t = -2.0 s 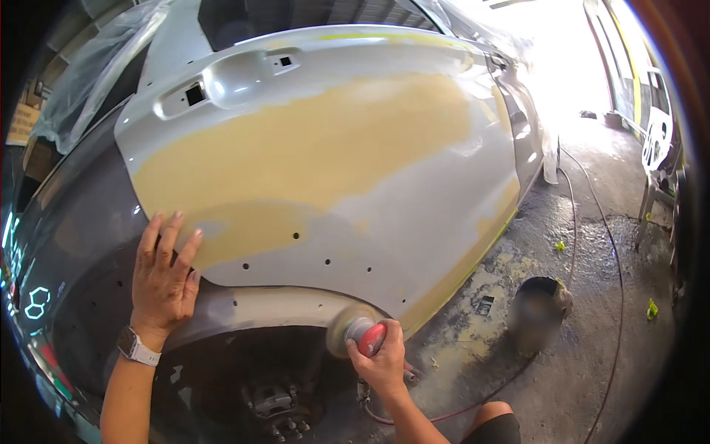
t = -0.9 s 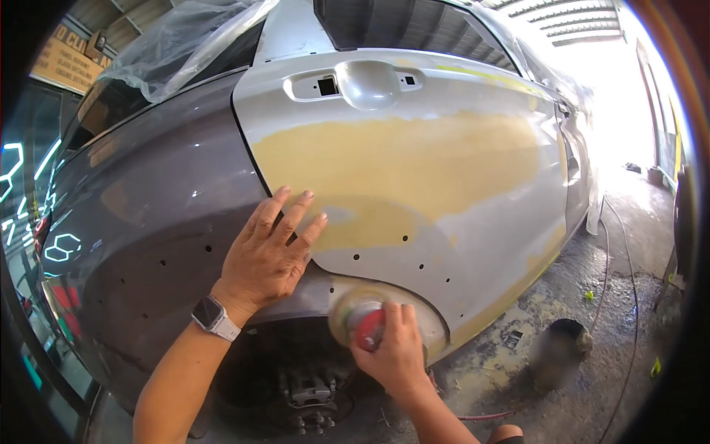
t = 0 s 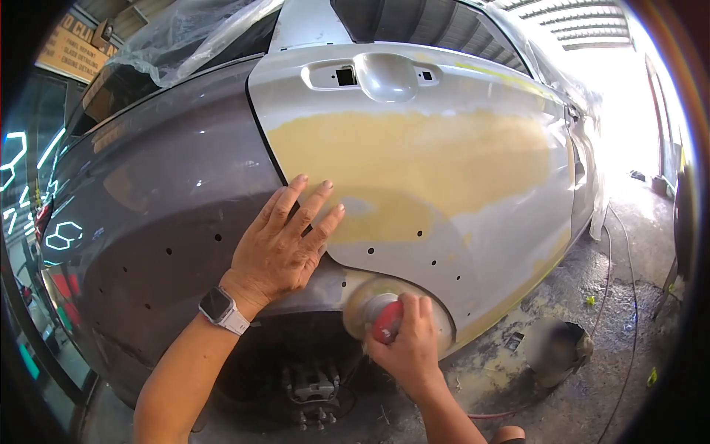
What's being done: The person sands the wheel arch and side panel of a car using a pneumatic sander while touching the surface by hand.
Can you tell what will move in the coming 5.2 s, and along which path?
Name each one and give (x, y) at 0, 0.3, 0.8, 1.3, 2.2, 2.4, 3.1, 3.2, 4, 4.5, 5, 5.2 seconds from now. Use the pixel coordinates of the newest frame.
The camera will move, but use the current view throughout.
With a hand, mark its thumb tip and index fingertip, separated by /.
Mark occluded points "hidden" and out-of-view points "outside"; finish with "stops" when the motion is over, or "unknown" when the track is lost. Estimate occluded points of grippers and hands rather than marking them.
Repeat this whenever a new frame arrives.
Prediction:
red and silver pneumatic sander: (378, 314) (381, 316) (441, 338) (416, 323) (447, 349) (442, 338) (440, 369) (442, 363) (432, 344) (438, 343) (444, 344) (432, 333)
left hand: (316, 243)/(338, 210) (316, 242)/(337, 210) (312, 242)/(339, 209) (309, 243)/(338, 209) (306, 244)/(336, 208) (308, 243)/(334, 207) (311, 242)/(339, 207) (311, 242)/(338, 210) (383, 231)/(413, 199) stops
right hand: (373, 329)/(398, 301) (375, 331)/(402, 303) (434, 343)/(459, 333) (407, 332)/(434, 315) (438, 354)/(463, 346) (431, 345)/(457, 334) (430, 377)/(457, 362) (433, 372)/(462, 357) (423, 351)/(450, 337) (429, 349)/(455, 336) (436, 348)/(460, 338) (424, 341)/(450, 328)

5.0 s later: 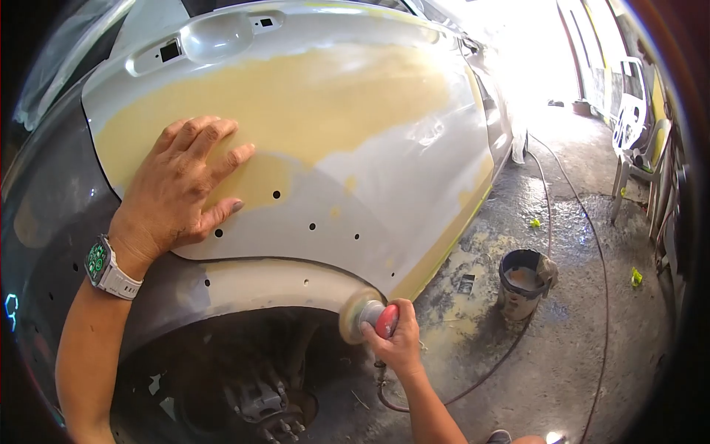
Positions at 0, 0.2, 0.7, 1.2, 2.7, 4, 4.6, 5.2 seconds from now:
red and silver pneumatic sander: (371, 317) (344, 311) (402, 345) (389, 337) (367, 327) (384, 341) (385, 341) (371, 331)
right hand: (362, 325)/(388, 305) (337, 322)/(366, 299) (396, 349)/(419, 337) (381, 346)/(408, 330) (357, 335)/(388, 322) (375, 346)/(404, 335) (376, 347)/(405, 335) (362, 338)/(392, 326)

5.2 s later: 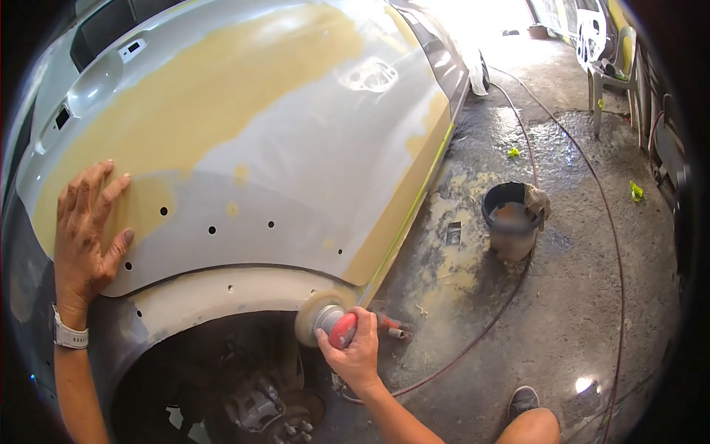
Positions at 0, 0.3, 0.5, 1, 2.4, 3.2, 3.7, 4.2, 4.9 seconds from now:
red and silver pneumatic sander: (328, 322) (335, 320) (333, 319) (280, 334) (321, 306) (356, 358) (358, 336) (351, 321) (348, 313)
right hand: (322, 332)/(351, 311) (325, 330)/(354, 309) (325, 329)/(355, 310) (277, 349)/(303, 321) (313, 316)/(342, 290) (347, 365)/(374, 343) (349, 342)/(378, 325) (343, 326)/(369, 311) (340, 318)/(367, 303)

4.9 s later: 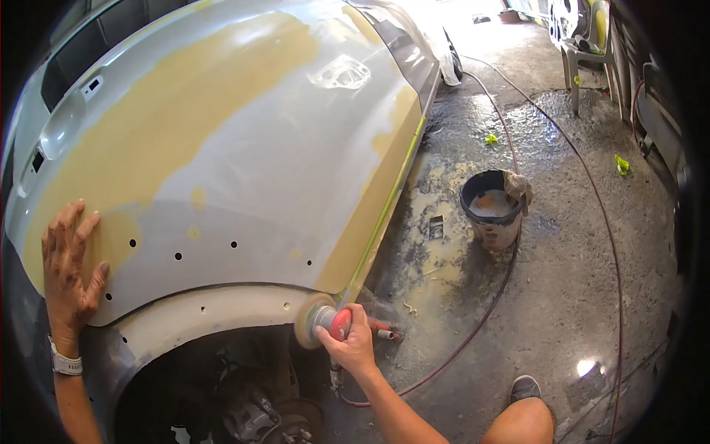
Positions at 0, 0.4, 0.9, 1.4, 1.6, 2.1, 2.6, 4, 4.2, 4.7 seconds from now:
red and silver pneumatic sander: (325, 322) (332, 329) (330, 325) (321, 322) (318, 336) (330, 326) (328, 335) (323, 327) (337, 327) (338, 335)
right hand: (318, 328)/(343, 310) (324, 335)/(348, 318) (321, 331)/(346, 313) (314, 331)/(339, 310) (312, 343)/(337, 323) (324, 332)/(347, 316) (321, 342)/(345, 328) (317, 335)/(342, 317) (328, 334)/(351, 318) (331, 340)/(355, 321)

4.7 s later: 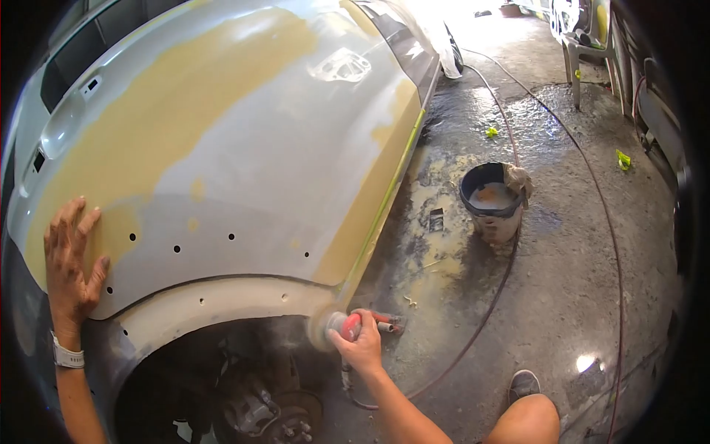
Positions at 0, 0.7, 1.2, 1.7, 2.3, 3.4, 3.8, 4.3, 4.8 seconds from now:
red and silver pneumatic sander: (336, 327) (318, 334) (331, 318) (324, 323) (321, 325) (331, 329) (259, 331) (167, 359) (153, 372)
right hand: (329, 332)/(354, 313) (314, 341)/(340, 324) (324, 321)/(345, 313) (314, 329)/(340, 316) (311, 331)/(339, 317) (321, 334)/(346, 320) (256, 344)/(276, 317) (177, 373)/(164, 341) (168, 389)/(145, 356)

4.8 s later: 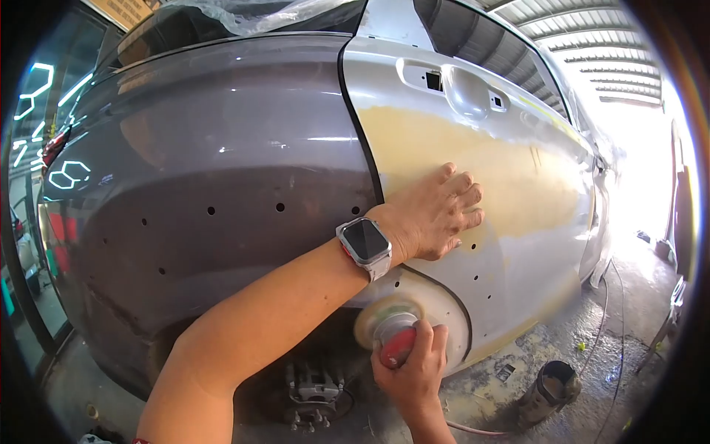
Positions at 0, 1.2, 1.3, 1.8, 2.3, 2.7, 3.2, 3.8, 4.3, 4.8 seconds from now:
red and silver pneumatic sander: (394, 332) (452, 353) (444, 346) (459, 354) (440, 329) (448, 336) (438, 328) (451, 327) (408, 316) (454, 334)
left hand: (456, 240)/(474, 212) (458, 240)/(479, 214) (454, 241)/(478, 217) (406, 260)/(446, 234) (410, 262)/(448, 235) (409, 260)/(449, 235) (411, 256)/(451, 238) (386, 244)/(424, 224) (392, 240)/(424, 223) (392, 239)/(425, 224)
right hand: (382, 349)/(419, 323) (440, 357)/(467, 353) (431, 354)/(461, 347) (449, 357)/(475, 353) (431, 340)/(462, 323) (438, 346)/(468, 331) (430, 339)/(458, 321) (440, 337)/(469, 322) (401, 331)/(430, 304) (447, 340)/(474, 330)

